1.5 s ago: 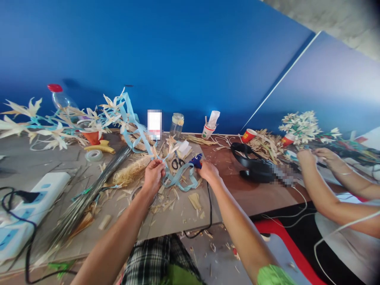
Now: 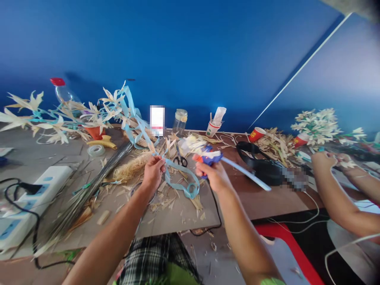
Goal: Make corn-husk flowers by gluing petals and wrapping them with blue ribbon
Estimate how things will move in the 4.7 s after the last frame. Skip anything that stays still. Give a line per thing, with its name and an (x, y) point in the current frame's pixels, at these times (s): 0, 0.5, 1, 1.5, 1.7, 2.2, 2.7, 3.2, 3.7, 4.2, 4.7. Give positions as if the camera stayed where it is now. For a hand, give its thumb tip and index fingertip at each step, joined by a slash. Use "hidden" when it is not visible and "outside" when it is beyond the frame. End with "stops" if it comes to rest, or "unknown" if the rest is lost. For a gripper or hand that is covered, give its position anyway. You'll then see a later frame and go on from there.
blue hot glue gun: (210, 158) (192, 167) (189, 170) stops
light blue ribbon: (181, 179) (176, 183) stops
right hand: (199, 163)/(197, 159) (182, 172)/(183, 175) (179, 174)/(181, 179) (178, 175)/(181, 181) (177, 176)/(181, 181) (177, 176)/(178, 178) (177, 176)/(180, 181) stops

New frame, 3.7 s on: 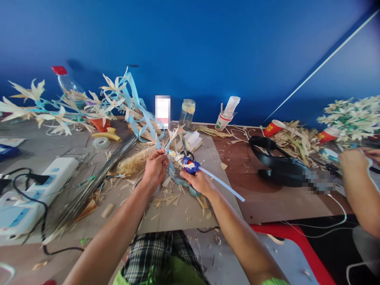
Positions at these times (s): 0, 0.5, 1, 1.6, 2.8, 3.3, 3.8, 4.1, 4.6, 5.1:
blue hot glue gun: (191, 166) (192, 167) (192, 166) (193, 166) (194, 164) (204, 160) (215, 154) (211, 157) (216, 158) (216, 158)
corn-husk flower sprig on wire stem: (168, 142) (169, 142) (168, 142) (168, 142) (169, 143) (168, 143) (171, 144) (172, 146) (182, 150) (183, 152)
light blue ribbon: (179, 180) (179, 180) (179, 180) (179, 180) (180, 181) (184, 182) (187, 182) (187, 183) (189, 184) (190, 187)
left hand: (170, 156)/(166, 153) (170, 155)/(165, 152) (169, 155)/(165, 152) (169, 155)/(164, 152) (170, 156)/(166, 153) (169, 155)/(165, 152) (172, 156)/(168, 153) (176, 158)/(171, 154) (182, 164)/(180, 159) (181, 164)/(184, 161)
right hand: (181, 172)/(186, 177) (181, 172)/(188, 179) (181, 171)/(186, 177) (182, 172)/(189, 179) (182, 170)/(187, 177) (195, 161)/(193, 162) (212, 160)/(216, 158) (213, 155)/(215, 149) (182, 160)/(181, 161) (183, 160)/(184, 165)

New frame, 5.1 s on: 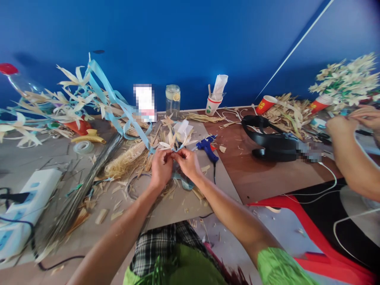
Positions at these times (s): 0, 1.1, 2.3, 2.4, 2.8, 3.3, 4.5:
corn-husk flower sprig on wire stem: (172, 145) (169, 147) (167, 146) (166, 146) (164, 148) (164, 147) (161, 149)
right hand: (172, 154)/(174, 159) (170, 159)/(171, 163) (172, 162)/(169, 164) (172, 162)/(170, 165) (172, 163)/(172, 167) (177, 152)/(177, 162) (173, 157)/(176, 160)

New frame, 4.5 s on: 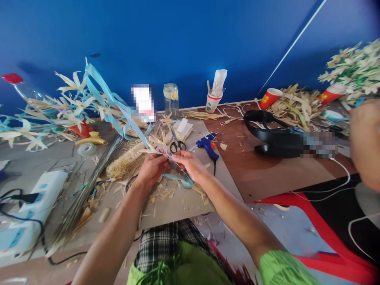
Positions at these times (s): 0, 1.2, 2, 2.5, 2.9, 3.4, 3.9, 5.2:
blue hot glue gun: (207, 144) (207, 144) (207, 141) (206, 141) (212, 135) (196, 135) stops
corn-husk flower sprig on wire stem: (159, 149) (160, 149) (158, 146) (158, 145) (157, 145) (177, 157) (176, 156) (173, 155)
left hand: (170, 156)/(167, 154) (172, 157)/(168, 157) (168, 155)/(164, 155) (165, 153)/(161, 154) (164, 154)/(160, 154) (176, 168)/(178, 165) stops
right hand: (171, 157)/(174, 159) (173, 153)/(174, 161) (207, 144)/(215, 139) (203, 148)/(212, 143) (207, 141)/(213, 136) (195, 146)/(199, 135) stops

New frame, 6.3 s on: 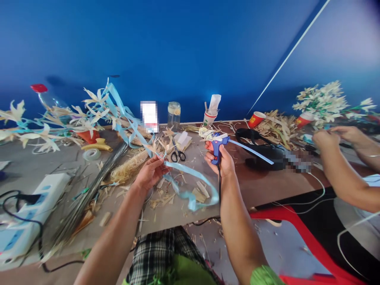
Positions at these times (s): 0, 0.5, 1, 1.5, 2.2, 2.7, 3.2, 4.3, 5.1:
blue hot glue gun: (218, 144) (204, 157) (192, 163) (191, 164) (190, 165) (189, 166) (189, 166) (187, 167) (204, 153)
light blue ribbon: (190, 190) (182, 194) stops
right hand: (221, 145)/(210, 146) (202, 161)/(196, 161) (187, 172)/(183, 170) (184, 173)/(182, 172) (182, 172)/(183, 173) (181, 173)/(183, 175) (181, 173)/(187, 176) (180, 174)/(183, 176) (198, 157)/(203, 156)

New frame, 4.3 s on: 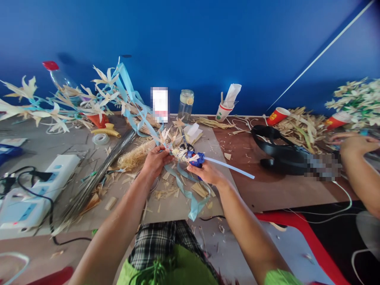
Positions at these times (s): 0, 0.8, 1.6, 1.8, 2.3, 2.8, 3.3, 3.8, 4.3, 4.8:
blue hot glue gun: (196, 161) (214, 147) (208, 151) stops
corn-husk flower sprig on wire stem: (167, 142) (166, 139) (175, 141) (175, 141) (176, 143) (171, 141) (164, 139) (169, 141) (174, 141) (176, 141)
left hand: (171, 149)/(167, 150) (171, 149)/(167, 150) (174, 150)/(170, 150) (174, 151)/(172, 151) (175, 154)/(172, 153) (170, 154)/(174, 152) (170, 151)/(171, 150) (175, 152)/(174, 153) (175, 153)/(172, 152) (176, 148)/(172, 150)
right hand: (188, 167)/(191, 169) (208, 151)/(212, 151) (172, 156)/(171, 156) (176, 155)/(174, 157) (172, 162)/(172, 159) (176, 161)/(175, 161) (173, 163)/(173, 163) (178, 158)/(179, 167) (178, 157)/(177, 165) (174, 159)/(175, 162)

